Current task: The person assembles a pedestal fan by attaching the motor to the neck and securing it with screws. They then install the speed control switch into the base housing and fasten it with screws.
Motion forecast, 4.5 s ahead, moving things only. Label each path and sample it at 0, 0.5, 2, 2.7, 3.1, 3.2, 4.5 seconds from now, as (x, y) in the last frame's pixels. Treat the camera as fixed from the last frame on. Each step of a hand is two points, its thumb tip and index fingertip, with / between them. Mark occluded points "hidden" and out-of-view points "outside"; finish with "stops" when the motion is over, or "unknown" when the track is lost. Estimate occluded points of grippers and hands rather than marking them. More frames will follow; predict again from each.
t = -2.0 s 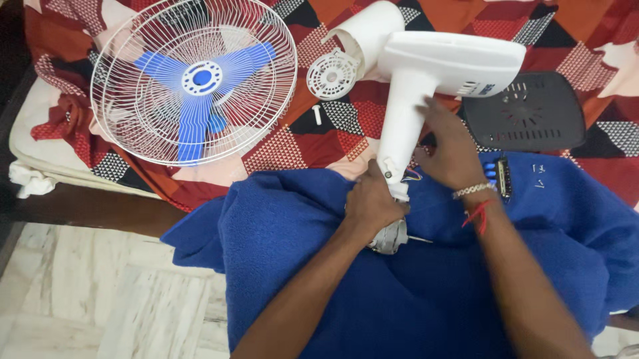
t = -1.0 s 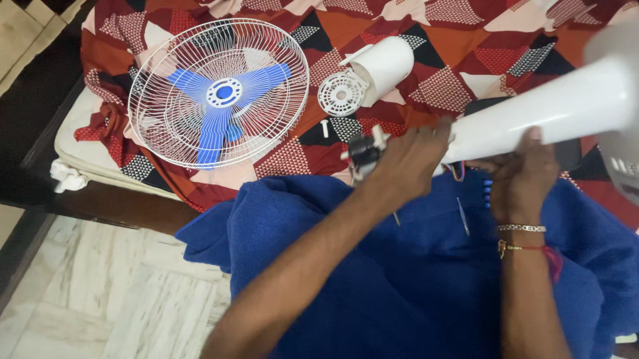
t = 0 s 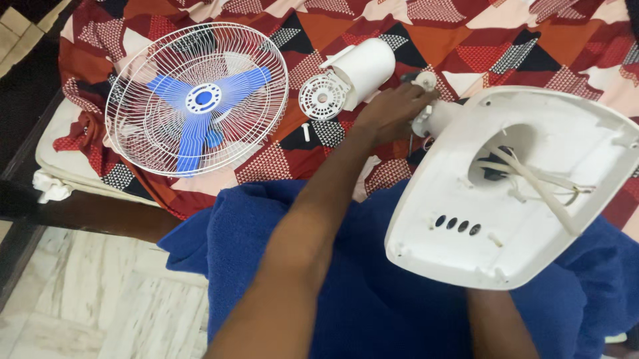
white fan base with neck and motor: (504, 175) (445, 192) (438, 106) (412, 111) (409, 112) (408, 110) (396, 99)
left hand: (414, 131)/(436, 94) (411, 132)/(430, 131) (326, 97)/(365, 95) (397, 138)/(360, 93) (386, 133)/(362, 98) (380, 131)/(360, 99) (342, 111)/(319, 67)
right hand: (459, 154)/(484, 138) (447, 155)/(459, 139) (509, 121)/(491, 124) (388, 176)/(441, 57) (402, 127)/(407, 100) (401, 139)/(401, 105) (472, 104)/(484, 92)

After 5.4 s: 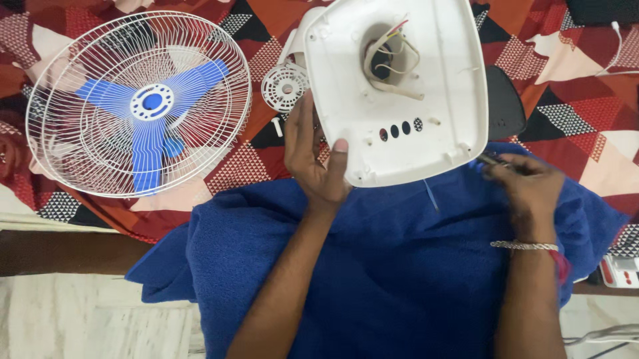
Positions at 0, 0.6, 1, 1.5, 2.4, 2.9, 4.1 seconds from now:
speed switch with blue buttons: (489, 163) (491, 147) (421, 148) (408, 142) (413, 144) (417, 141) (408, 138)
left hand: (341, 141)/(309, 92) (373, 155)/(352, 114) (406, 185)/(377, 131) (406, 169)/(382, 139) (394, 155)/(375, 123) (377, 151)/(381, 139) (380, 146)/(363, 120)
right hand: (493, 166)/(499, 156) (524, 162)/(528, 142) (451, 155)/(482, 123) (432, 145)/(472, 120) (423, 155)/(443, 135) (459, 138)/(451, 137) (427, 142)/(456, 124)

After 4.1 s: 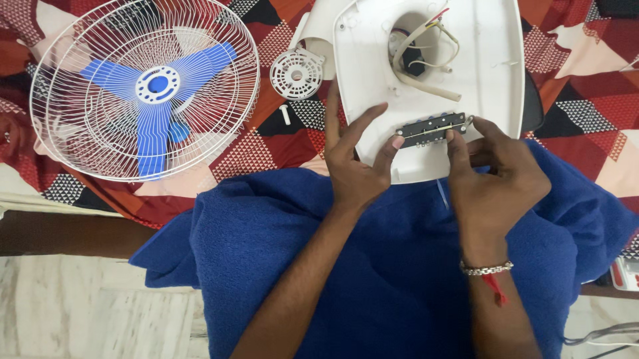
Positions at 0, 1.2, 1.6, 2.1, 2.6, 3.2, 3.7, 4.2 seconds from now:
white fan base with neck and motor: (428, 82) (411, 74) stops
speed switch with blue buttons: (431, 130) (420, 117) (423, 119) stops
left hand: (402, 137)/(386, 108) (420, 125)/(365, 79) (422, 127)/(365, 80) stops
right hand: (451, 134)/(484, 116) (561, 123)/(558, 124) (523, 174)/(529, 169) (510, 170)/(524, 165) (509, 172)/(523, 163) (511, 174)/(523, 165) (506, 169)/(514, 162) (518, 167)/(525, 158)

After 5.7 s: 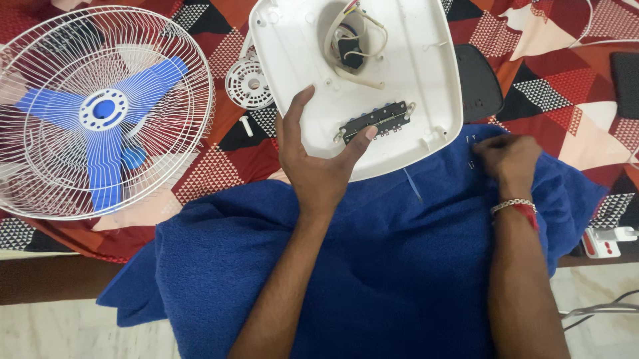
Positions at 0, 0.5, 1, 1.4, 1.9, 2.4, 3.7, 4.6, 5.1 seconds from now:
white fan base with neck and motor: (356, 78) (357, 79) (369, 83) (370, 85) (371, 87) (372, 87) (373, 87) (379, 88) (380, 88)
speed switch with blue buttons: (375, 122) (376, 123) (385, 128) (385, 128) (386, 130) stops
small silver screw: hidden hidden (454, 139) (425, 115) stops
left hand: (374, 131)/(312, 88) (375, 132)/(314, 89) (382, 137)/(327, 90) (378, 137)/(332, 93) (379, 140)/(332, 96) (378, 141)/(331, 98) (378, 140)/(333, 98) (381, 152)/(362, 136) (380, 151)/(361, 133)
right hand: (479, 145)/(489, 144) (526, 130)/(532, 133) (472, 132)/(475, 121) (434, 122)/(439, 114) (431, 118)/(485, 89) (432, 112)/(488, 89) (430, 129)/(463, 111) (427, 124)/(489, 101) (429, 120)/(490, 102)

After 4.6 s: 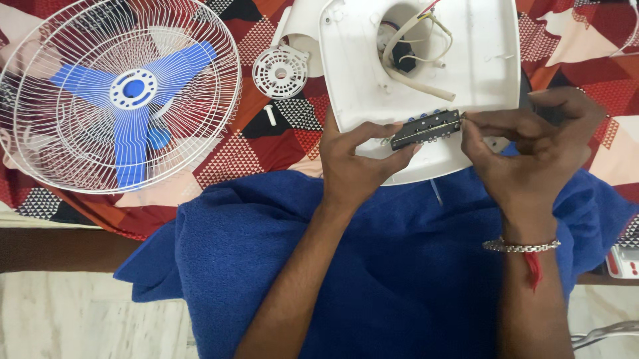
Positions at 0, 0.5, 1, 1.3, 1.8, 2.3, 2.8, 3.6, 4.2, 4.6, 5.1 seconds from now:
right hand: (465, 121)/(539, 101) (467, 118)/(540, 102) (466, 118)/(531, 97) (472, 120)/(535, 91) (464, 119)/(472, 116) (472, 122)/(477, 114) (469, 123)/(480, 119) (475, 130)/(476, 113) (476, 131)/(473, 116) (472, 130)/(475, 117) (476, 136)/(475, 122)

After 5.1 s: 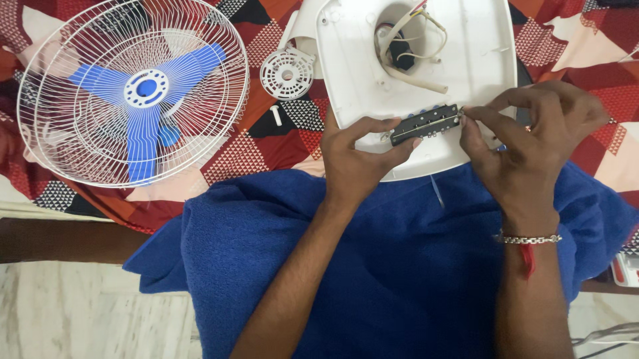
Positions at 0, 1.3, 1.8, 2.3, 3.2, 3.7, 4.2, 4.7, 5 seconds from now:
thin blue-handled screwdriver: (436, 190) (436, 190) (440, 180) (541, 151) (510, 129) (504, 133) (497, 123) (496, 124) (506, 119)
right hand: (476, 135)/(475, 121) (524, 149)/(529, 162) (443, 196)/(449, 191) (534, 164)/(557, 139) (507, 117)/(529, 122) (504, 114)/(517, 127) (495, 114)/(507, 108) (492, 118)/(496, 113) (501, 110)/(512, 106)

